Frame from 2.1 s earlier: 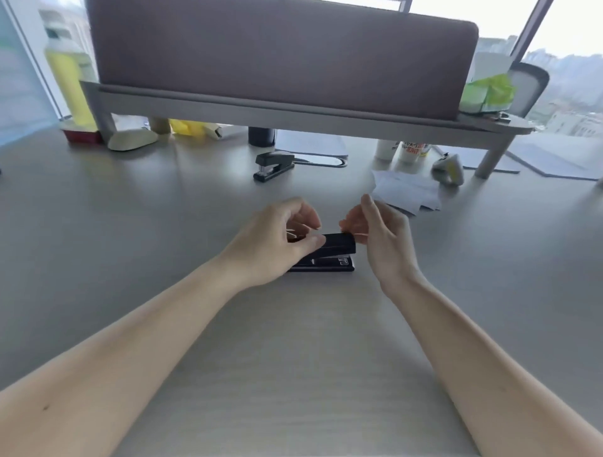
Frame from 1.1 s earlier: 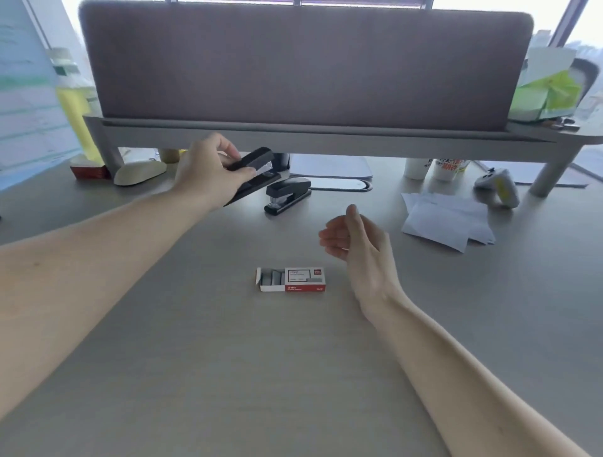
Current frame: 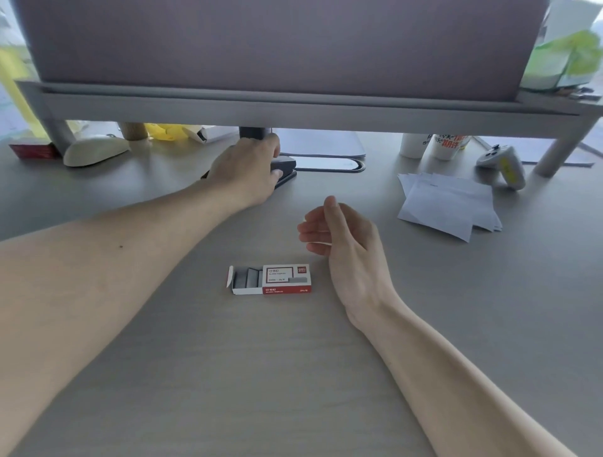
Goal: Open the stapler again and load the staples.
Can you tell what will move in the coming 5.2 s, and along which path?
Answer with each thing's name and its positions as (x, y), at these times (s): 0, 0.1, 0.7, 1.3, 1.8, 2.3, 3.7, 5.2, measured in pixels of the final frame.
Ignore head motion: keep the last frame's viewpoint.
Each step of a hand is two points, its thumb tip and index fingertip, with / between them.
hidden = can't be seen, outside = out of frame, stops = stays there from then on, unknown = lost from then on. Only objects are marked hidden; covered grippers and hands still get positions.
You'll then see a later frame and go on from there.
black stapler: (280, 172) (279, 173) (266, 193) (271, 386) (263, 386) (276, 352) (255, 382) (244, 365)
left hand: (279, 169)/(271, 155) (275, 172)/(269, 157) (266, 186)/(261, 163) (281, 393)/(269, 363) (254, 319)/(314, 353) (267, 382)/(254, 358) (171, 315)/(193, 306) (216, 250)/(237, 264)
right hand: (332, 197)/(306, 225) (334, 196)/(307, 224) (341, 203)/(313, 232) (359, 319)/(326, 364) (379, 298)/(340, 339) (380, 319)/(330, 337) (295, 393)/(305, 331) (339, 300)/(310, 311)

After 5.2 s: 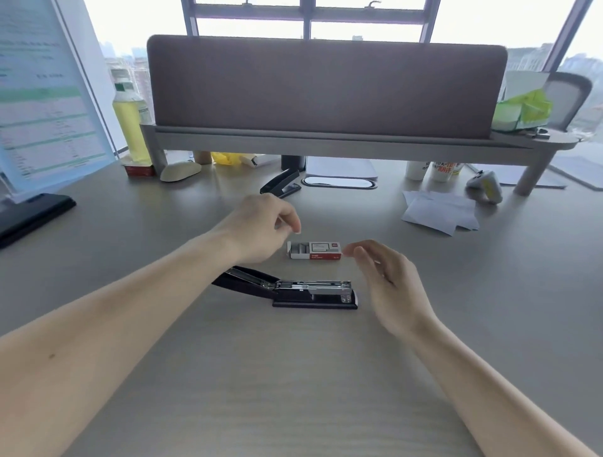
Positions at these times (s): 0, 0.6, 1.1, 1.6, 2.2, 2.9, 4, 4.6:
left hand: (287, 223)/(299, 232) (280, 242)/(293, 245) (293, 242)/(290, 244) (280, 243)/(293, 245) (291, 252)/(295, 251) (291, 236)/(291, 242) (298, 249)/(300, 243) (298, 228)/(296, 231)
right hand: (360, 250)/(343, 257) (315, 244)/(307, 239) (316, 247)/(307, 243) (316, 246)/(305, 244) (316, 247)/(304, 244) (315, 247)/(303, 246) (316, 246)/(308, 241) (316, 245)/(309, 238)

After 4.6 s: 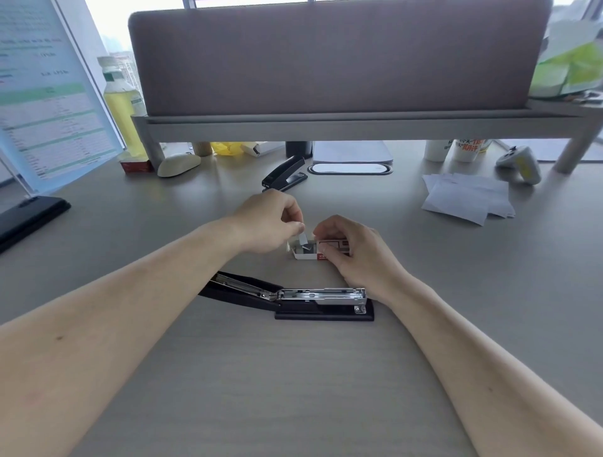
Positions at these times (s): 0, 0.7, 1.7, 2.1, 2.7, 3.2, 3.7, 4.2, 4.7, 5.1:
black stapler: (307, 302) (307, 302) (307, 302) (307, 302) (307, 302) (307, 302) (307, 302) (323, 305) (315, 297) (314, 297)
small strip of silver staples: (302, 237) (306, 245) (307, 246) (301, 239) (298, 245) (298, 210) (328, 234) (346, 284) (348, 295) (347, 291)
left hand: (303, 225)/(300, 228) (305, 231)/(303, 234) (306, 236)/(310, 236) (294, 236)/(304, 238) (297, 242)/(299, 241) (290, 210)/(294, 202) (328, 243)/(330, 234) (337, 285)/(344, 282) (339, 297)/(351, 292) (336, 297)/(348, 292)
right hand: (324, 243)/(316, 235) (322, 244)/(314, 239) (326, 247)/(318, 228) (324, 246)/(317, 230) (324, 245)/(317, 230) (324, 232)/(317, 231) (338, 237)/(346, 237) (351, 305)/(358, 278) (349, 308)/(356, 284) (348, 309)/(354, 284)

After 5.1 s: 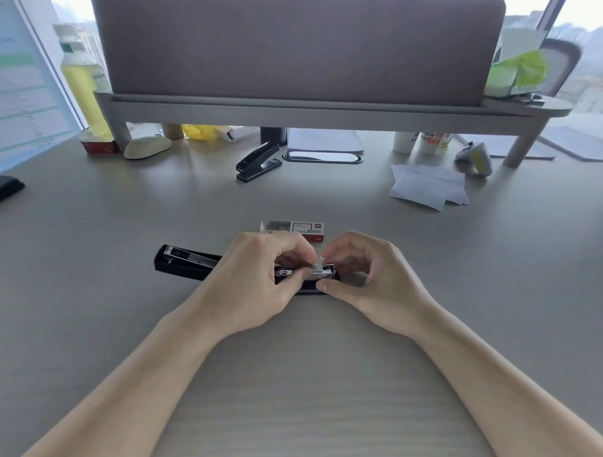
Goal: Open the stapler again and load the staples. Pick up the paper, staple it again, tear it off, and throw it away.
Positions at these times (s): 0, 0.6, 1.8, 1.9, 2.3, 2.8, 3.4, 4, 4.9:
black stapler: (286, 275) (287, 275) (280, 277) (280, 278) (279, 277) (305, 262) (318, 265) (322, 267) (313, 277)
left hand: (307, 271)/(318, 266) (310, 276)/(317, 261) (253, 281)/(245, 260) (243, 280)/(237, 259) (235, 261)/(246, 242) (315, 279)/(315, 261) (323, 222)/(308, 262) (330, 222)/(317, 257) (400, 204)/(411, 205)
right hand: (318, 283)/(324, 260) (319, 283)/(325, 261) (320, 284)/(324, 262) (319, 285)/(324, 261) (319, 285)/(324, 262) (319, 283)/(328, 242) (320, 281)/(328, 231) (319, 283)/(325, 234) (436, 213)/(431, 209)

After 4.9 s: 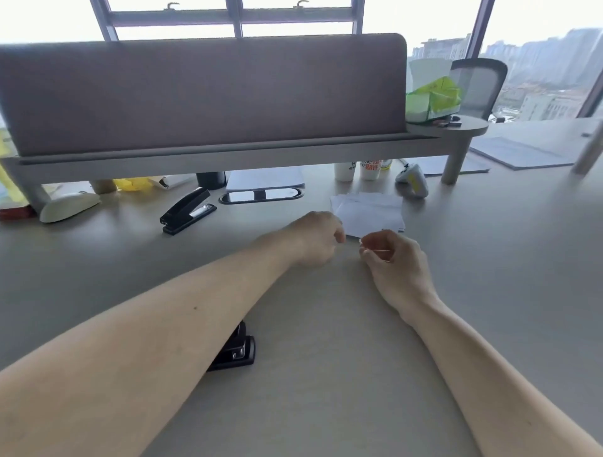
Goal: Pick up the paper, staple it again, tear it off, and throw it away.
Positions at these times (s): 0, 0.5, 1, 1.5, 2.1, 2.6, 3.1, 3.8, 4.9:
black stapler: (233, 349) (233, 349) (233, 349) (233, 349) (233, 349) (233, 349) (225, 342) (226, 348) (225, 361)
small white paper sheet: (365, 220) (366, 219) (319, 269) (307, 316) (315, 286) (315, 325) (317, 331) (314, 334) (314, 335)
left hand: (330, 243)/(344, 241) (325, 228)/(347, 224) (265, 300)/(290, 311) (223, 273)/(224, 252) (225, 266)/(233, 307) (235, 277)/(234, 306) (254, 264)/(259, 273) (249, 267)/(258, 273) (256, 275)/(257, 276)
right hand: (367, 249)/(362, 245) (375, 225)/(373, 237) (323, 269)/(331, 259) (317, 296)/(293, 293) (334, 287)/(323, 280) (332, 314)/(324, 313) (334, 320)/(330, 322) (337, 322)/(323, 324) (337, 322)/(325, 326)

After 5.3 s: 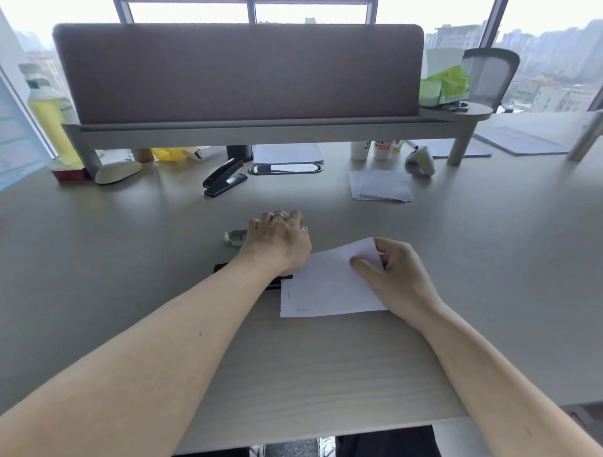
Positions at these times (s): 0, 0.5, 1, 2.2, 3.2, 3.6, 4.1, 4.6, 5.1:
black stapler: (272, 282) (268, 276) (229, 262) stops
small white paper sheet: (333, 282) (333, 282) (348, 261) (294, 259) (278, 287) (275, 293) stops
left hand: (298, 222)/(294, 226) (295, 212)/(294, 220) (301, 185)/(298, 198) (267, 224)/(267, 231) (266, 242)/(269, 238) (257, 247)/(263, 246) stops
right hand: (358, 259)/(350, 261) (358, 259)/(351, 263) (376, 247)/(363, 243) (371, 235)/(366, 241) (306, 247)/(300, 243) (309, 252)/(307, 254) (310, 250)/(308, 254) (307, 251)/(306, 254) (304, 250)/(306, 252)

